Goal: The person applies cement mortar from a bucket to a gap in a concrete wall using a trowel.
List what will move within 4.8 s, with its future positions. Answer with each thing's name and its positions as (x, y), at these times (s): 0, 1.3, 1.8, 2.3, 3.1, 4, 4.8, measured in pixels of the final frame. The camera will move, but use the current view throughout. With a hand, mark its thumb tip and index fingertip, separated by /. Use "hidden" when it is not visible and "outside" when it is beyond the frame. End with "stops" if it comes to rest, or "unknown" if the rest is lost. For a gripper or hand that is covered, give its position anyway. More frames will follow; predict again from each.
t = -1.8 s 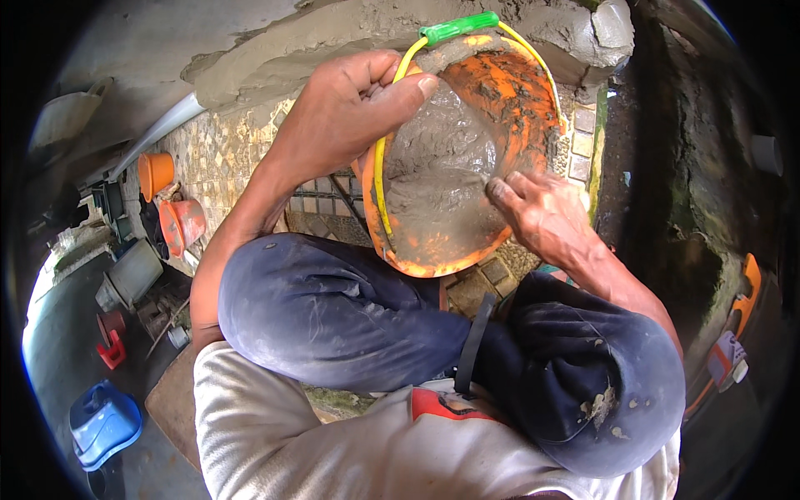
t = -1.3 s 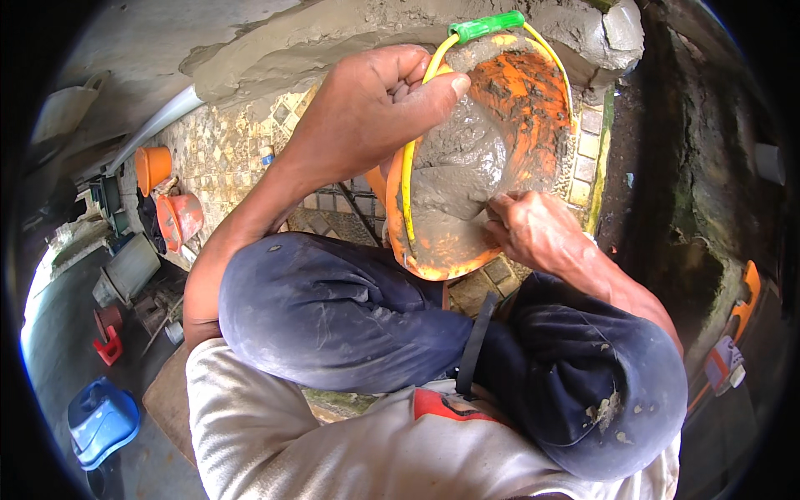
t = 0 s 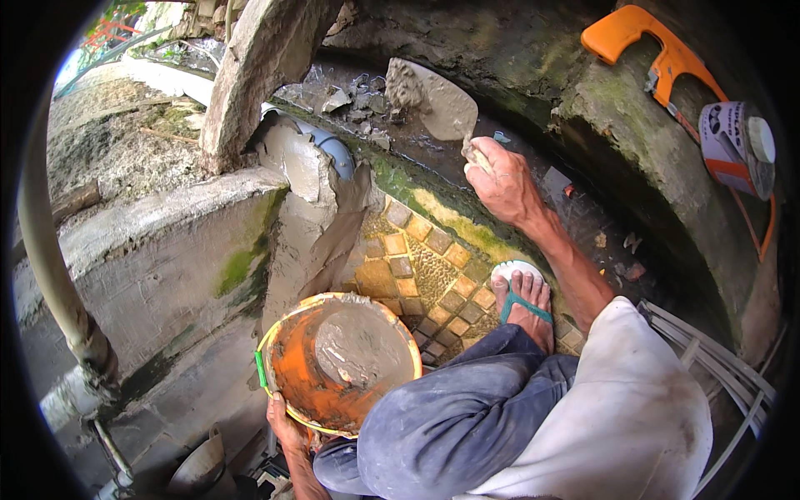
orange bucket with yellow handle: (341, 362) (346, 365) (349, 349) (338, 364) (352, 354) (340, 371) (338, 380)
trowel with wooden handle: (448, 115) (417, 173) (377, 311) (382, 317) (390, 373) (418, 101) (382, 135)
left hand: (273, 393)/(284, 388) (278, 398)/(288, 393) (293, 376)/(298, 369) (294, 368)/(303, 369) (297, 378)/(300, 376) (259, 393)/(279, 385) (262, 398)/(278, 384)
right hand: (471, 168)/(472, 157) (446, 212)/(451, 215) (428, 309)/(419, 295) (406, 310)/(412, 305) (435, 368)/(418, 348) (446, 137)/(446, 134) (396, 132)/(409, 150)

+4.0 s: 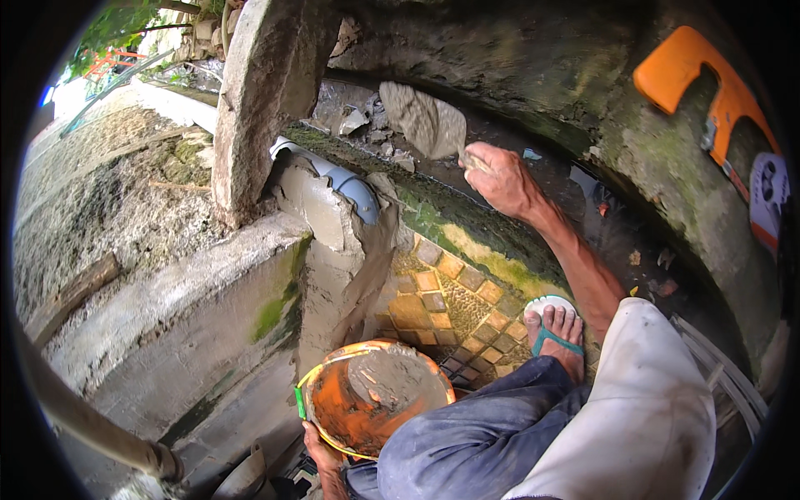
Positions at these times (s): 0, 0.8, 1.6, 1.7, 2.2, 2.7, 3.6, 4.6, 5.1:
trowel with wooden handle: (438, 131) (403, 161) (387, 200) (386, 205) (379, 245) (396, 363) (411, 339) (413, 342) (416, 344)
left hand: (300, 422)/(319, 412) (303, 425)/(317, 410) (306, 426)/(320, 412) (306, 425)/(320, 412) (306, 422)/(322, 409) (321, 408)/(331, 411) (332, 399)/(341, 398) (330, 397)/(340, 404) (330, 397)/(339, 397)
right hand: (472, 172)/(471, 166) (418, 157)/(433, 176) (400, 192)/(419, 210) (401, 201)/(418, 222) (396, 271)/(403, 293) (436, 369)/(436, 352) (430, 326)/(420, 312) (441, 349)/(452, 345) (444, 344)/(441, 329)

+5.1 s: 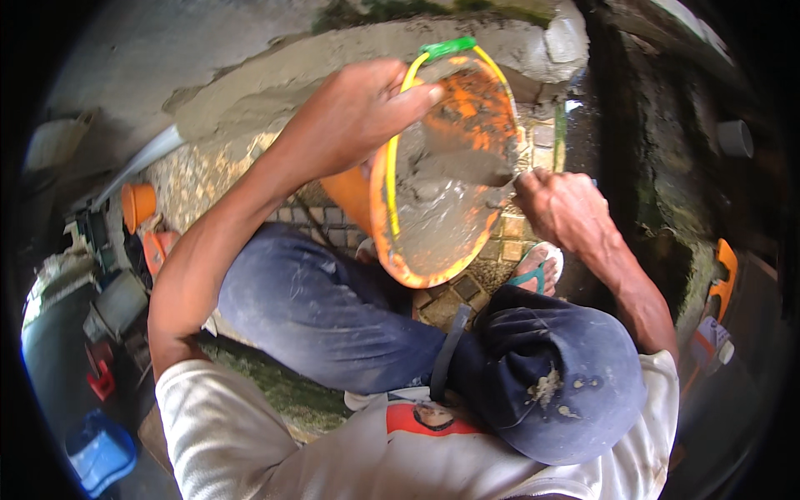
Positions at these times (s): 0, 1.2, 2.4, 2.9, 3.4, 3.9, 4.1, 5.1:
orange bucket with yellow handle: (438, 169) (434, 169) (400, 157) (368, 160) (369, 157) (375, 157) (391, 164) (433, 164)
trowel with wooden handle: (481, 169) (461, 190) (613, 159) (589, 129) (558, 90) (555, 75) (503, 88) (456, 176)
left hand: (433, 96)/(399, 111) (429, 93)/(388, 116) (311, 82)/(321, 89) (275, 92)/(281, 103) (279, 83)/(282, 99) (284, 80)/(291, 95) (307, 81)/(301, 99) (418, 80)/(390, 98)
right hand: (524, 197)/(530, 186) (499, 210)/(502, 203) (568, 167)/(573, 155) (588, 151)/(566, 153) (554, 113)/(532, 121) (543, 99)/(529, 114) (518, 148)/(522, 147) (504, 189)/(508, 186)

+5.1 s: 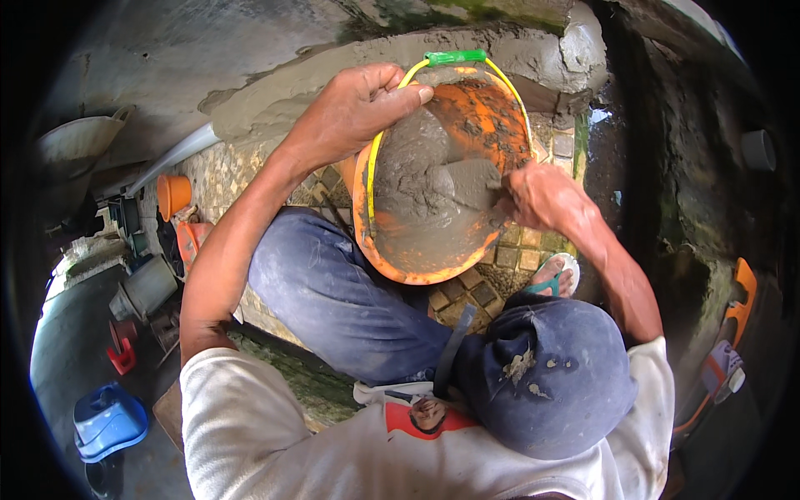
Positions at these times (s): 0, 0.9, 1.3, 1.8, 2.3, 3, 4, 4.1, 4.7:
orange bucket with yellow handle: (440, 172) (427, 162) (411, 160) (418, 162) (445, 161) (438, 169) (435, 165) (435, 165) (407, 158)
trowel with wooden handle: (472, 184) (528, 173) (671, 142) (543, 131) (524, 152) (468, 170) (437, 222) (436, 222) (581, 152)
left hand: (425, 92)/(401, 109) (349, 83)/(355, 96) (332, 83)/(340, 88) (339, 81)/(349, 87) (375, 79)/(368, 98) (424, 88)/(394, 109) (419, 79)/(388, 105) (418, 79)/(387, 104) (319, 77)/(329, 94)
right hand: (518, 198)/(524, 195) (547, 227)/(547, 223) (641, 168)/(639, 163) (555, 198)/(558, 190) (551, 202)/(560, 194) (507, 186)/(507, 184) (484, 250)/(492, 236) (480, 253)/(487, 239) (577, 205)/(581, 204)

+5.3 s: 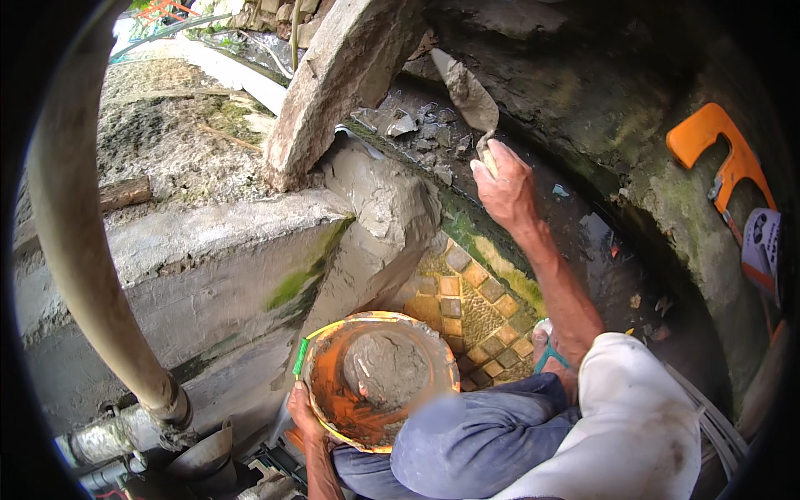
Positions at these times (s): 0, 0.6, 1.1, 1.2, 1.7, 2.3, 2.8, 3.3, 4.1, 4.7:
orange bucket with yellow handle: (380, 379) (372, 375) (379, 377) (379, 377) (386, 372) (374, 395) (376, 398) (372, 397) (379, 381) (382, 379)
trowel with wooden handle: (478, 107) (469, 164) (433, 303) (420, 327) (409, 345) (395, 327) (418, 370) (419, 378) (438, 361) (355, 185)
left hand: (294, 383)/(310, 382) (289, 375)/(305, 374) (295, 378)/(308, 377) (296, 376)/(310, 375) (310, 359)/(320, 374) (322, 360)/(331, 374) (330, 369)/(338, 375) (322, 368)/(323, 378) (311, 366)/(324, 378) (314, 359)/(326, 371)
right hand: (478, 160)/(486, 150) (491, 179)/(496, 195) (473, 324)/(479, 317) (462, 353)/(464, 334) (451, 347)/(453, 340) (431, 329)/(428, 320) (447, 367)/(440, 356) (450, 377)/(452, 370) (487, 386)/(490, 372) (376, 205)/(387, 219)

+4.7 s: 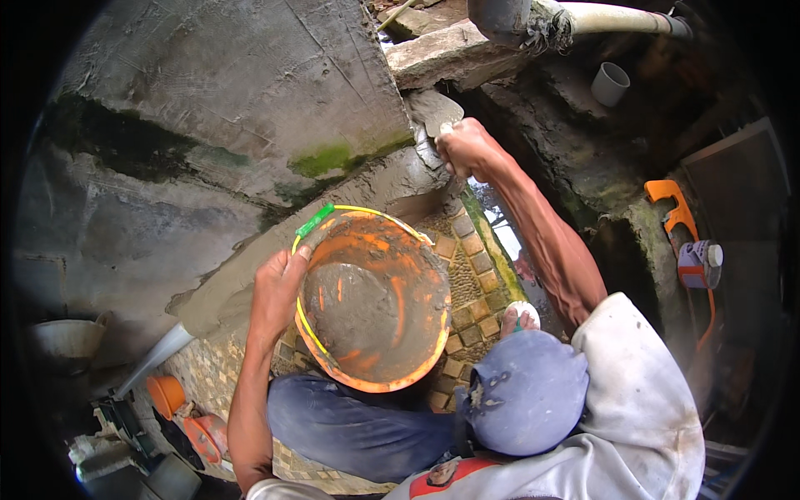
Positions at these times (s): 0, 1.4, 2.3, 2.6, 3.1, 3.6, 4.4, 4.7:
orange bucket with yellow handle: (372, 300) (371, 298) (372, 299) (365, 309) (372, 315) (340, 333) (325, 342) (310, 332)
trowel with wooden handle: (440, 119) (431, 130) (421, 269) (404, 252) (400, 321) (399, 317) (378, 363) (350, 361)
left hand: (303, 249)/(303, 274) (293, 246)/(297, 270) (302, 257)/(303, 278) (323, 259)/(309, 283) (327, 278)/(311, 299) (272, 326)/(281, 333) (295, 317)/(297, 324) (258, 323)/(271, 334)
right hand: (442, 143)/(445, 157) (445, 158)/(461, 155) (468, 288)/(467, 279) (452, 267)/(447, 254) (439, 328)/(435, 320) (443, 327)/(449, 314) (389, 351)/(394, 342) (386, 363)/(387, 353)

